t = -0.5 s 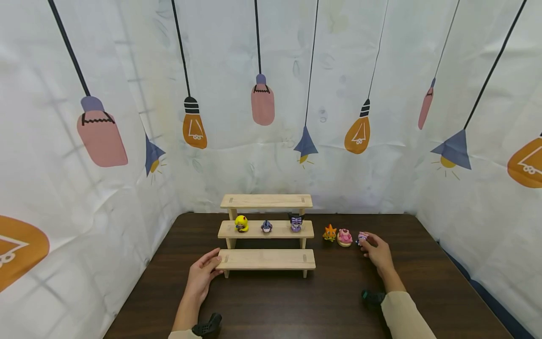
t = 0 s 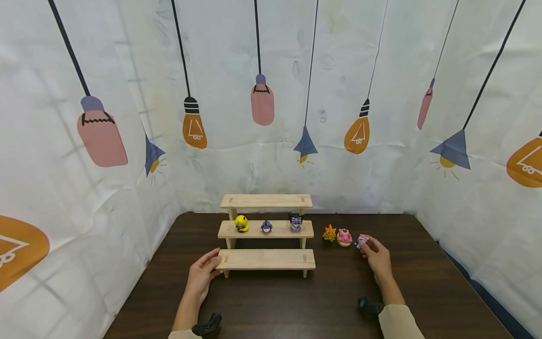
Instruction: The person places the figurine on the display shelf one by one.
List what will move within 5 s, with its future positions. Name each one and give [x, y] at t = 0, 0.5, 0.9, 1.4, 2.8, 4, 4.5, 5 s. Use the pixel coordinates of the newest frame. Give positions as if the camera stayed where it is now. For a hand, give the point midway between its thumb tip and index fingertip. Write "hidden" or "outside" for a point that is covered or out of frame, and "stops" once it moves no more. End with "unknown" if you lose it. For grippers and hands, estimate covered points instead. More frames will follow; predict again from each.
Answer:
small pink and lavender figurine: [362, 241] [358, 241] [351, 242] [342, 245] [286, 248] [250, 253] [242, 252] [241, 253]
right hand: [356, 241] [352, 239] [345, 239] [336, 245] [276, 249] [238, 254] [230, 253] [229, 254]

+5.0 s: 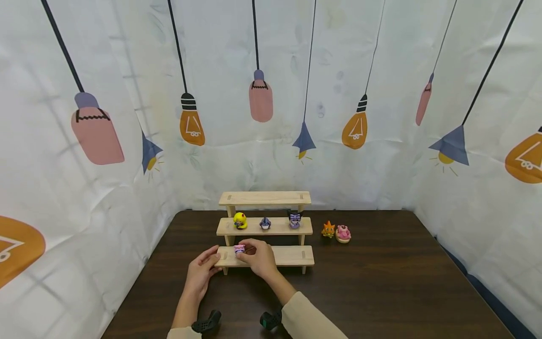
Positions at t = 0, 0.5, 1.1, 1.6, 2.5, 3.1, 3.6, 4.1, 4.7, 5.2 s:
right hand: [227, 252] [227, 253] [228, 252] [244, 250] [324, 244] [343, 238] [340, 233] [336, 233] [336, 234] [343, 234]

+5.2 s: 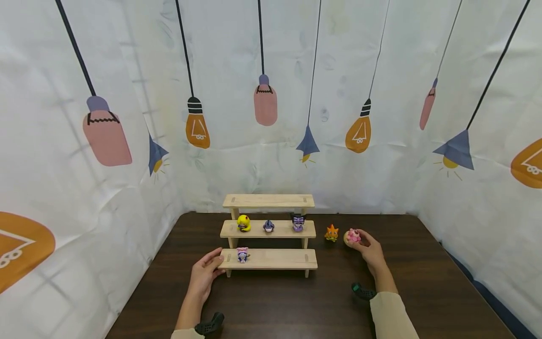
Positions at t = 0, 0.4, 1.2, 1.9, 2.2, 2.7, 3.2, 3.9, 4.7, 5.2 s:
pink bear figurine: [352, 238] [354, 242] [344, 239] [325, 234] [316, 236] [303, 241] [286, 253] [276, 258] [270, 256] [270, 256]
right hand: [346, 238] [348, 241] [339, 239] [318, 235] [308, 237] [294, 242] [277, 254] [266, 260] [259, 257] [259, 257]

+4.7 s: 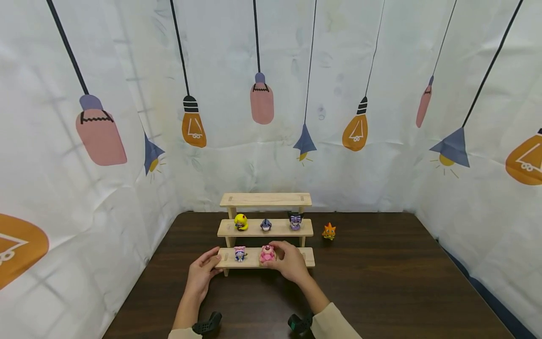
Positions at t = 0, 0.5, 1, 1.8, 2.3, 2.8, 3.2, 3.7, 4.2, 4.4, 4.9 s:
right hand: [257, 256] [257, 256] [259, 256] [290, 254] [326, 235] [329, 238] [327, 237] [324, 235] stops

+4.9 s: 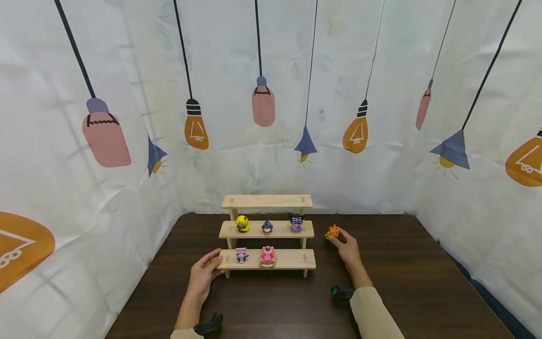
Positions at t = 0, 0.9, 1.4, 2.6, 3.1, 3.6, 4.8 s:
orange spiky figurine: [333, 233] [335, 238] [333, 243] [316, 247] [305, 249] [299, 254] [299, 254]
right hand: [326, 233] [330, 237] [328, 243] [309, 249] [297, 253] [290, 257] [290, 257]

